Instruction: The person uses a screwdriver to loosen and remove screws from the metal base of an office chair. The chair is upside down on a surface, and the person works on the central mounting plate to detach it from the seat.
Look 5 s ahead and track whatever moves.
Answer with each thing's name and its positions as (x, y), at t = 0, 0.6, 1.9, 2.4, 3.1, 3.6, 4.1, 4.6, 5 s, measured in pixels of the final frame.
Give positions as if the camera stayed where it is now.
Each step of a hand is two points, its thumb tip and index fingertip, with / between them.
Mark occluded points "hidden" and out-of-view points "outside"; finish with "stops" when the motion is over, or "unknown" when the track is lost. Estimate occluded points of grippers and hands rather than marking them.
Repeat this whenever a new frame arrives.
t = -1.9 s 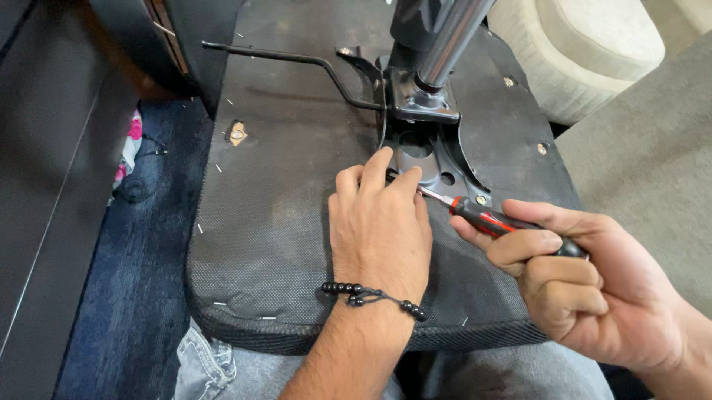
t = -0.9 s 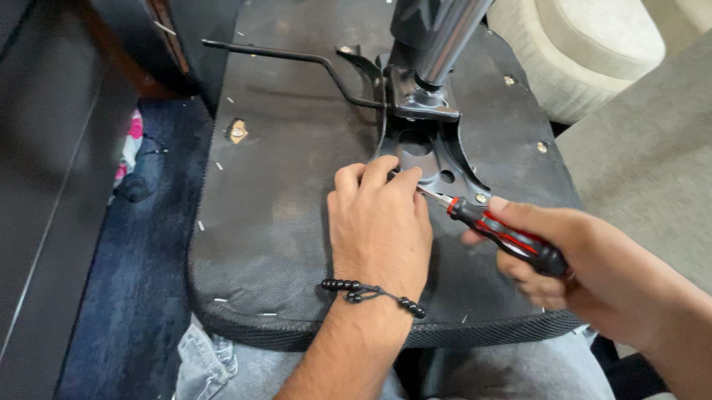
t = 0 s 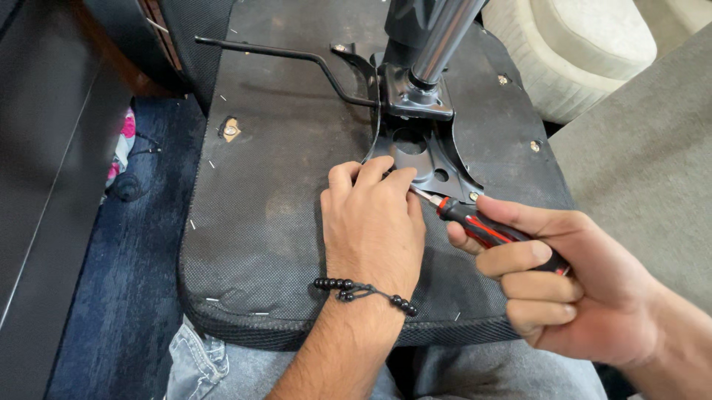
red and black screwdriver: (478, 224) (472, 227) (462, 227) (463, 221) (479, 224) (455, 228) (473, 226) (448, 231) (469, 229)
right hand: (498, 204)/(462, 236) (495, 215)/(491, 229) (486, 229)/(477, 262) (467, 243)/(472, 226) (504, 211)/(479, 229) (438, 253)/(462, 230) (493, 208)/(458, 238) (446, 260)/(449, 232) (487, 216)/(437, 240)

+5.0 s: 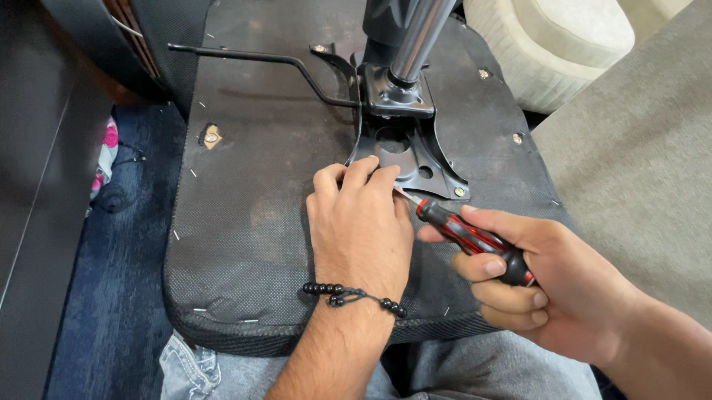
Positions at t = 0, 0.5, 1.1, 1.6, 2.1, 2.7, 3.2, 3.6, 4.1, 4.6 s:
red and black screwdriver: (456, 228) (446, 227) (458, 219) (449, 241) (457, 225) (443, 228) (459, 228) (457, 221) (447, 232) (466, 223)
right hand: (474, 214)/(426, 240) (432, 247)/(447, 233) (467, 195)/(428, 237) (459, 219)/(443, 243) (473, 213)/(431, 235) (441, 246)/(457, 250) (484, 212)/(478, 264) (461, 207)/(429, 231) (439, 260)/(448, 238) (484, 204)/(455, 237)

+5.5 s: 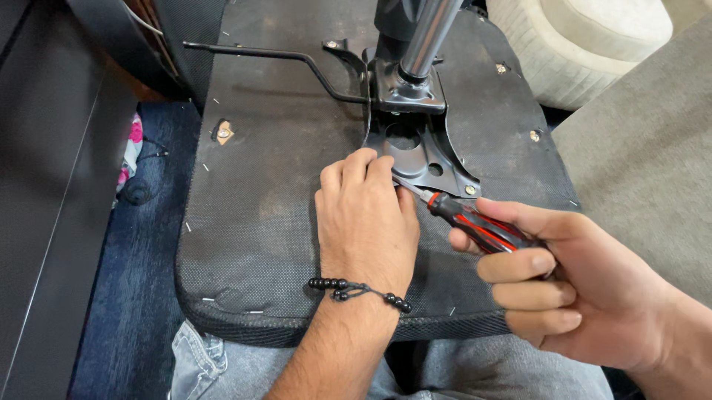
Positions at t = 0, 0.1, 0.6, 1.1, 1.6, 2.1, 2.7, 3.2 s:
red and black screwdriver: (467, 220) (467, 223) (472, 217) (468, 217) (473, 208) (458, 219) (458, 233) (470, 264)
left hand: (403, 186)/(390, 158) (405, 189)/(400, 164) (407, 187)/(403, 162) (407, 190)/(402, 165) (407, 189)/(400, 163) (405, 191)/(400, 165) (407, 198)/(399, 165) (426, 197)/(400, 166)
right hand: (491, 207)/(460, 251) (496, 209)/(492, 256) (492, 204)/(452, 240) (477, 244)/(483, 226) (510, 199)/(493, 219) (476, 245)/(480, 233) (481, 208)/(449, 259) (490, 253)/(474, 285)

